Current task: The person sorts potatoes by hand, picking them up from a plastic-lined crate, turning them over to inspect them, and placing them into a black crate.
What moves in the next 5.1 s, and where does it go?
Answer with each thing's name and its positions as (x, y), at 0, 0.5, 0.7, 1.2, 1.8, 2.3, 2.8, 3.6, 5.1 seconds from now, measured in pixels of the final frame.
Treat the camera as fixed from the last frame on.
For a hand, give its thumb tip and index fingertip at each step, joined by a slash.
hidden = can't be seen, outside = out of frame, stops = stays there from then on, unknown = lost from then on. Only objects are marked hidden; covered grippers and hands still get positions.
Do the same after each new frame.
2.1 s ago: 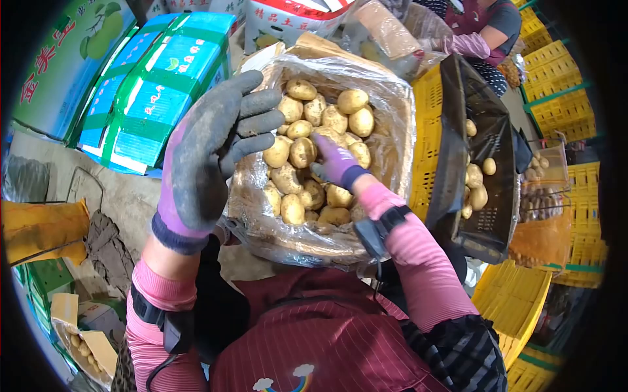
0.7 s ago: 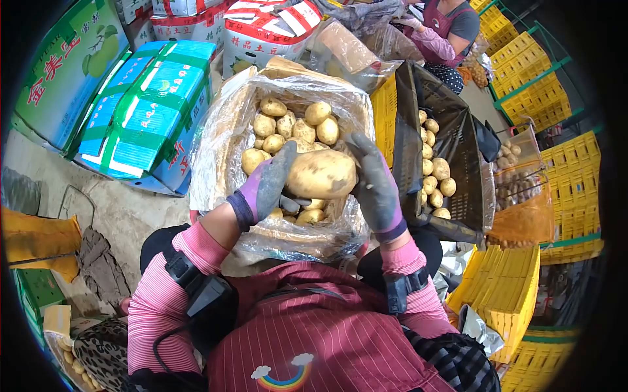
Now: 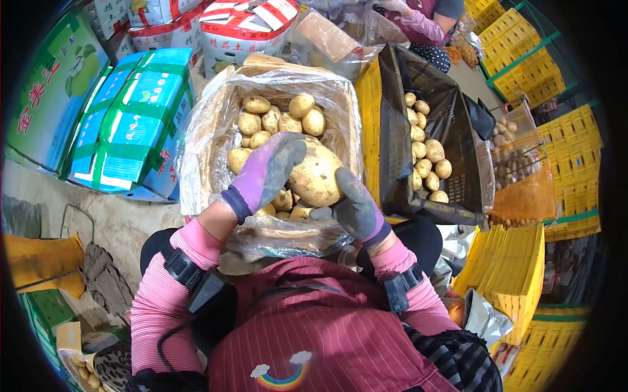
large oblong potato: (315, 172) (403, 140) (443, 133) hidden hidden hidden hidden hidden hidden
smooth yellow potato: (240, 160) (240, 160) (240, 160) (237, 158) (262, 151) (427, 101) hidden hidden hidden
dirt-speckled potato: hidden hidden hidden hidden hidden (283, 146) (283, 146) hidden (423, 119)
left hand: (299, 152)/(301, 138) (296, 151)/(294, 133) (252, 129)/(253, 118) (178, 107)/(192, 98) (247, 172)/(248, 125) (227, 112)/(236, 109) (211, 122)/(217, 111) (220, 131)/(221, 109) (279, 153)/(278, 126)
right hand: (345, 168)/(318, 158) (433, 149)/(404, 134) (458, 134)/(443, 127) (232, 163)/(239, 138) (284, 133)/(252, 147) (442, 118)/(415, 102) (279, 151)/(287, 127) (236, 176)/(252, 159) (443, 116)/(423, 104)

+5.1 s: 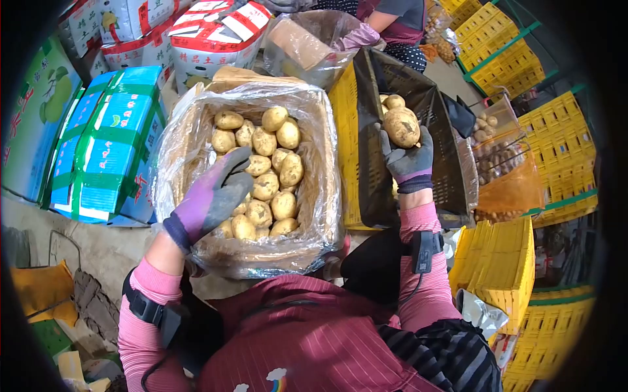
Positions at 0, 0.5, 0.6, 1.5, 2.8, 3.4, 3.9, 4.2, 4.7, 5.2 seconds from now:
pale oblong potato: (290, 171) (290, 171) (290, 171) (290, 171) (275, 184) (258, 196) hidden hidden hidden hidden
oval yellow potato: hidden hidden hidden (252, 165) (252, 165) (252, 165) (252, 165) (231, 157) (224, 161) (260, 193)
left hand: (249, 182)/(246, 151) (238, 177)/(238, 152) (240, 179)/(239, 152) (243, 197)/(240, 166) (193, 185)/(191, 155) (229, 186)/(237, 180) (136, 142)/(160, 127) (130, 140)/(148, 136) (165, 169)/(166, 145) (237, 243)/(226, 198)
right hand: (422, 123)/(401, 112) (309, 135)/(311, 111) (273, 162)/(272, 131) (189, 375)/(156, 338) (280, 194)/(283, 182) (290, 171)/(259, 176) (281, 131)/(275, 123) (238, 167)/(225, 153) (223, 159)/(225, 150) (278, 213)/(264, 191)

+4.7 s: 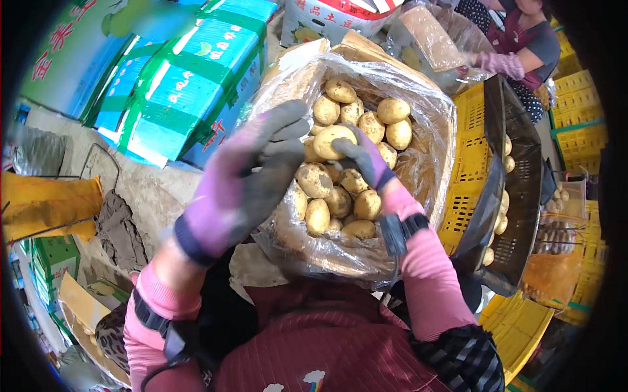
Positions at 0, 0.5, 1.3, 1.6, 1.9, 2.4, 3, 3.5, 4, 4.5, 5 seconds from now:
oval yellow potato: (334, 142) (382, 213) (493, 169) (516, 220) hidden hidden hidden hidden hidden hidden hidden
plump yellow potato: (327, 110) (327, 110) (327, 110) (327, 110) (327, 110) (326, 105) (325, 130) (338, 138) (377, 239) (486, 222) (540, 179)
left hand: (290, 155)/(296, 116) (346, 273)/(350, 212) (341, 255)/(345, 221) (311, 203)/(318, 164) (162, 143)/(211, 106) (266, 115)/(275, 109) (289, 144)/(291, 121) (281, 163)/(289, 118) (361, 206)/(378, 172) (401, 194)/(397, 170) (364, 165)/(377, 136)
right hand: (337, 143)/(337, 130) (386, 237)/(382, 207) (476, 190)/(488, 167) (510, 194)/(494, 168) (332, 211)/(333, 188) (313, 108)/(340, 105) (325, 130)/(332, 123) (352, 137)/(335, 136) (385, 278)/(429, 192) (502, 235)/(488, 202) (460, 189)/(450, 167)

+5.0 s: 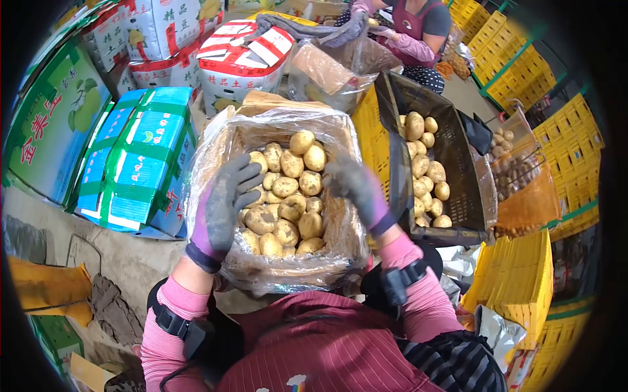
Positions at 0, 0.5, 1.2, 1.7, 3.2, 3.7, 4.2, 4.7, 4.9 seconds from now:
oval golden potato: (301, 142) (302, 141) (283, 187) (302, 220) hidden hidden hidden hidden hidden
mud-patched potato: (259, 220) (259, 220) (259, 220) hidden (261, 218) (309, 233) (496, 262) (502, 220) (493, 211)
left hand: (228, 170)/(247, 157) (176, 167)/(197, 159) (216, 191)/(219, 169) (271, 231)/(272, 189) (171, 182)/(177, 157) (295, 252)/(286, 209) (300, 262)/(292, 245) (294, 255)/(286, 243) (280, 244)/(274, 234)
right hand: (341, 170)/(334, 160) (297, 167)/(288, 148) (282, 170)/(273, 165) (308, 196)/(284, 201) (247, 218)/(268, 201) (337, 208)/(298, 216) (513, 271)/(500, 250) (511, 232)/(503, 226) (505, 234)/(499, 231)

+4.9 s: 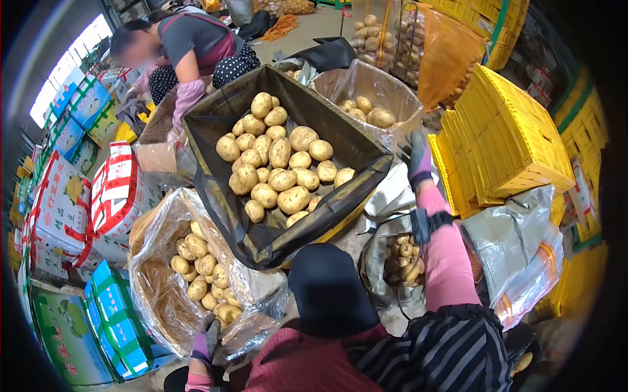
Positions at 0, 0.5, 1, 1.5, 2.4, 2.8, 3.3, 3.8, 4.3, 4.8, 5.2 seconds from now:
large spotted potato: (195, 244) (195, 244) (195, 244) (194, 244) (159, 315) (156, 313) (151, 316) (169, 309) (169, 303) (237, 238) (311, 163)
left hand: (215, 321)/(211, 314) (123, 303)/(139, 286) (106, 327)/(116, 315) (105, 326)/(117, 315) (140, 330)/(138, 314) (141, 326)/(133, 306) (125, 322)/(129, 308) (148, 326)/(136, 303) (140, 322)/(144, 305) (209, 323)/(214, 314) (156, 315)/(167, 301)
right hand: (418, 129)/(413, 128) (243, 208)/(242, 185) (186, 274)/(182, 262) (190, 255)/(181, 242) (142, 308)/(149, 312) (139, 311)/(147, 312) (137, 320)/(142, 310) (158, 297)/(159, 303) (157, 287)/(157, 297) (241, 231)/(221, 231) (310, 159)/(309, 150)

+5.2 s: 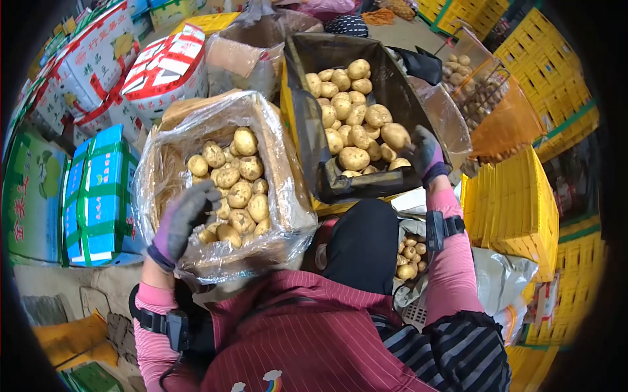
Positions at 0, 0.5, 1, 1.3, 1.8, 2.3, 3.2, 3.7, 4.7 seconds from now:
large golden potato: (245, 141) (245, 141) (245, 139) (227, 149) (241, 148) (241, 152) (151, 205) (164, 207) (234, 190)
left hand: (199, 193)/(211, 184) (120, 181)/(138, 169) (140, 213)/(138, 188) (140, 218)/(135, 194) (130, 226)/(124, 205) (136, 233)/(129, 210) (149, 227)/(125, 188) (126, 208)/(154, 201) (167, 190)/(182, 177)
right hand: (407, 133)/(405, 126) (201, 203)/(198, 183) (236, 144)/(234, 132) (232, 155)/(220, 140) (241, 150)/(233, 137) (245, 163)/(236, 138) (156, 172)/(150, 192) (167, 189)/(172, 182) (250, 162)/(230, 168)

